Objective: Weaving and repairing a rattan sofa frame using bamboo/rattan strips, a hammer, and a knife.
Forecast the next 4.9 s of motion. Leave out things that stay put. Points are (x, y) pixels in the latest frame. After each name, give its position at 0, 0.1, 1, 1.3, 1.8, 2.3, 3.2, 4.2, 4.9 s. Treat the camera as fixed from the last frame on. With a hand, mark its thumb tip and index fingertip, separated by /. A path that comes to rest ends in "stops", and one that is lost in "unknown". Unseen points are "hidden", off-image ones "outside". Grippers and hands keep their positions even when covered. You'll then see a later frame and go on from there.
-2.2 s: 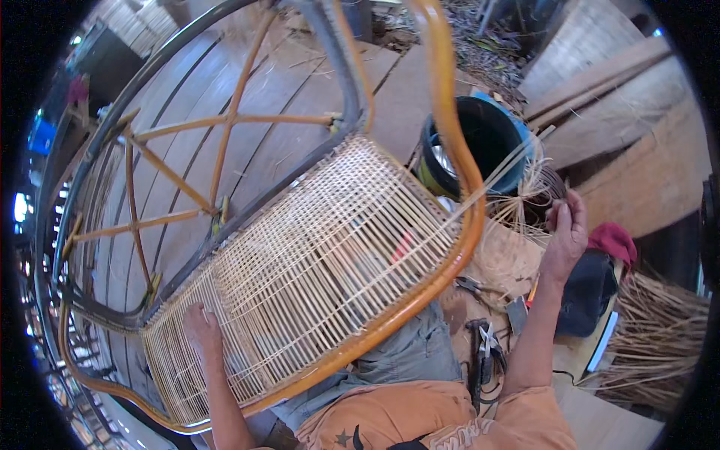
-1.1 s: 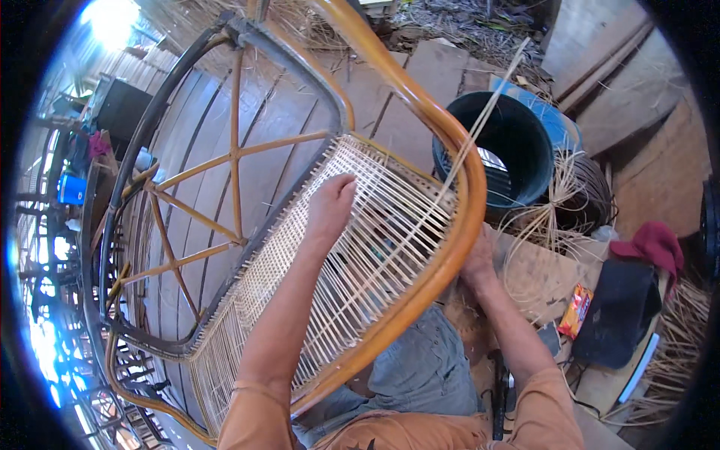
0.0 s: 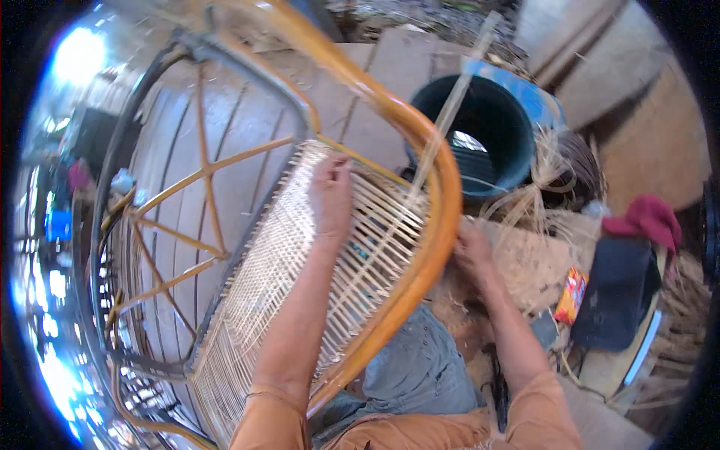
long thin rattan strip: (203, 336) (203, 336) (203, 336) (203, 336) (203, 336) (203, 336) hidden hidden (225, 356)
left hand: (345, 165)/(343, 159) (351, 165)/(351, 157) (359, 159)/(366, 158) (361, 159)/(368, 158) (361, 160)/(366, 161) (363, 160)/(367, 161) (344, 168)/(345, 161) (359, 171)/(359, 169) (242, 356)/(236, 350)
right hand: (445, 229)/(441, 222) (459, 224)/(453, 217) (378, 124)/(376, 125) (384, 124)/(381, 125) (386, 124)/(384, 125) (382, 126)/(380, 127) (457, 221)/(451, 210) (466, 217)/(465, 202) (370, 161)/(374, 150)

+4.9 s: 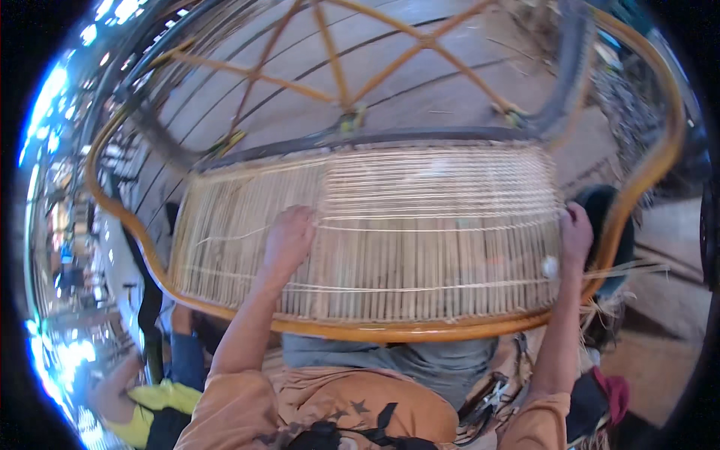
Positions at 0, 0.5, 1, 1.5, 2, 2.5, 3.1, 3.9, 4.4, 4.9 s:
dark-handled knife: hidden hidden hidden hidden hidden (495, 399) (578, 376) (547, 245) (567, 222) (567, 216)
long thin rattan strip: (332, 228) (337, 229) (336, 231) (332, 231) (323, 228) (337, 236) (337, 236) (345, 220) (336, 226) (333, 239)
left hand: (313, 224)/(309, 211) (323, 222)/(314, 221) (299, 213)/(298, 206) (292, 209)/(293, 206) (286, 204)/(286, 199) (275, 169)/(270, 160) (514, 235)/(513, 214) (512, 238)/(515, 221) (386, 243)/(384, 220) (312, 247)/(307, 234)
right hand: (565, 210)/(569, 205) (566, 214)/(571, 213) (563, 218)/(565, 220) (563, 216)/(564, 214) (562, 217)/(577, 213) (493, 405)/(494, 406) (571, 382)/(576, 368) (555, 243)/(560, 241) (572, 226)/(572, 220) (573, 221)/(578, 217)

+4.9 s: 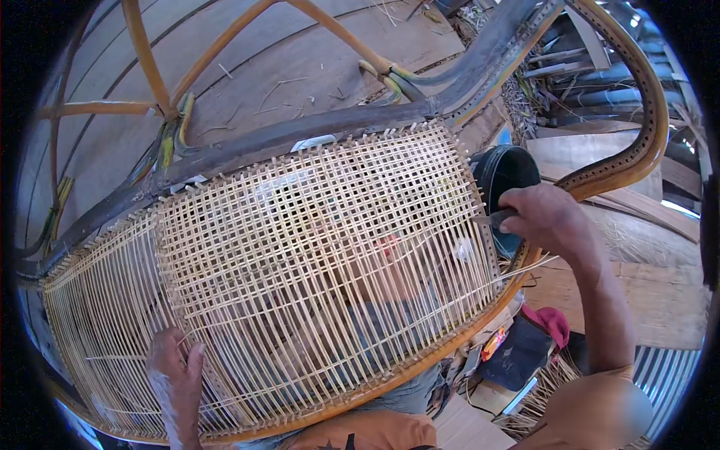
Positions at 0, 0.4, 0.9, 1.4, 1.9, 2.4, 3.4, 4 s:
dark-handled knife: (497, 218) (445, 254) (405, 277) (345, 324) (314, 352) (271, 355) (341, 294) (418, 218)
left hand: (192, 347)/(178, 336) (185, 334)/(179, 324) (184, 334)/(178, 319) (188, 332)/(181, 318) (188, 329)/(183, 319) (187, 326)/(185, 321) (184, 328)/(185, 327) (182, 325)/(184, 332)
right hand: (507, 227)/(509, 217) (459, 257)/(469, 248) (420, 279)/(429, 272) (368, 323)/(371, 315) (334, 351)/(346, 340) (275, 330)/(298, 317) (352, 292)/(381, 284) (435, 235)/(458, 227)

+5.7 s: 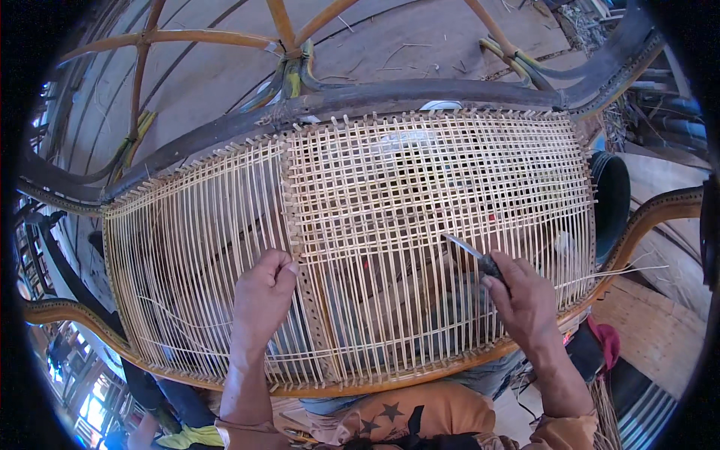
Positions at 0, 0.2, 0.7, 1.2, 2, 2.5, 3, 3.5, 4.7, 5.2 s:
dark-handled knife: (481, 260) (481, 266) (475, 262) (473, 269) (458, 280) (443, 272) (502, 271) (425, 280) (358, 263) (449, 386)
left hand: (291, 265)/(288, 269) (290, 265)/(287, 268) (292, 265)/(288, 271) (292, 265)/(288, 268) (293, 265)/(291, 268) (300, 266)/(296, 269) outside/(389, 407) (439, 427)/(417, 379) (327, 253)/(287, 222) (444, 404)/(444, 378)
right hand: (489, 282)/(494, 257) (488, 287)/(493, 261) (478, 287)/(484, 259) (477, 294)/(483, 270) (477, 290)/(488, 272) (463, 285)/(471, 263) (493, 298)/(478, 274) (430, 305)/(427, 272) (363, 284)/(369, 251) (529, 357)/(527, 350)

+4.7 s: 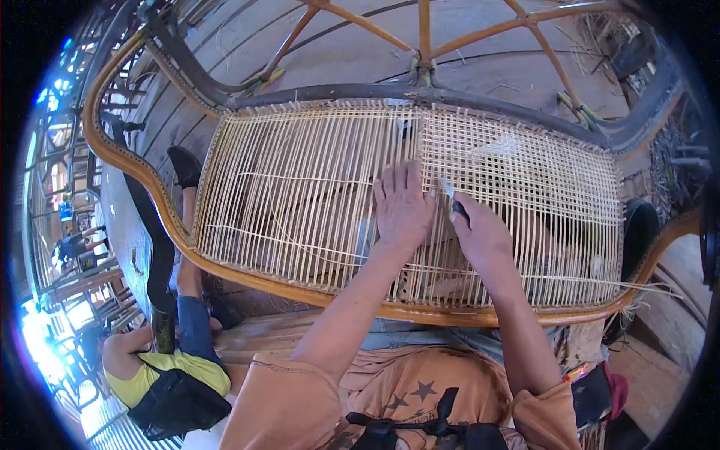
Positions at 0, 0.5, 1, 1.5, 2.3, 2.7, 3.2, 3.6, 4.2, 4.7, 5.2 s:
dark-handled knife: (456, 204) (496, 338) (406, 214) (401, 121) (424, 122) (412, 126) (416, 132) (412, 135) (411, 132) (412, 138) (413, 141)
hammer with black wrapped handle: hidden hidden (531, 370) (596, 367) (465, 245) (461, 246) (456, 249) (459, 253) (452, 251) (461, 251) (461, 258)
left hand: (433, 193)/(414, 160) (488, 353)/(492, 331) (431, 218)/(424, 194) (429, 134)/(417, 125) (443, 134)/(429, 125) (438, 135)/(430, 133) (438, 138)/(431, 138) (436, 140)/(427, 141) (434, 140)/(424, 138) (438, 147)/(428, 144) (440, 152)/(431, 150)
right hand: (456, 217)/(463, 200) (557, 352)/(555, 347) (529, 357)/(538, 356) (593, 362)/(599, 345) (472, 210)/(455, 214) (469, 218)/(454, 219) (465, 217)/(449, 219) (463, 223)/(449, 225) (459, 216)/(443, 219) (463, 221)/(449, 224) (463, 230)/(449, 232)

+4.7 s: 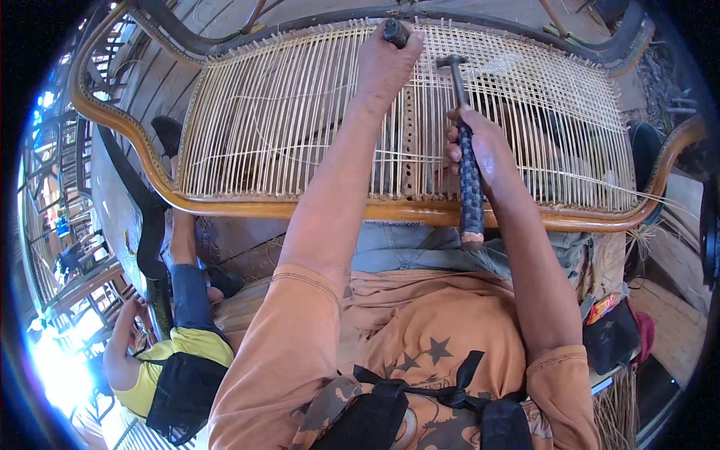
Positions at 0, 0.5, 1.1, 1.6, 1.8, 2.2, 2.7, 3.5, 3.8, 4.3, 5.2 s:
dark-handled knife: (396, 34) (398, 37) (400, 39) (396, 45) (402, 46) (396, 40) (408, 40) (405, 45) (406, 44) (410, 44) (402, 31)
hammer with black wrapped handle: (466, 144) (467, 150) (469, 154) (475, 156) (468, 160) (485, 157) (480, 153) (478, 159) (473, 162) (487, 158) (491, 140)
left hand: (424, 38)/(414, 40) (426, 44)/(418, 46) (427, 45)/(417, 48) (423, 49)/(414, 52) (427, 51)/(419, 54) (426, 43)/(418, 46) (433, 45)/(421, 49) (431, 49)/(420, 53) (434, 50)/(422, 52) (440, 51)/(428, 56) (430, 34)/(421, 39)
right hand: (463, 107)/(448, 117) (464, 115)/(449, 125) (468, 117)/(451, 127) (474, 119)/(459, 127) (467, 123)/(450, 132) (486, 115)/(468, 126) (483, 112)/(465, 123) (480, 118)/(461, 129) (474, 121)/(456, 133) (487, 119)/(469, 128) (496, 107)/(478, 113)

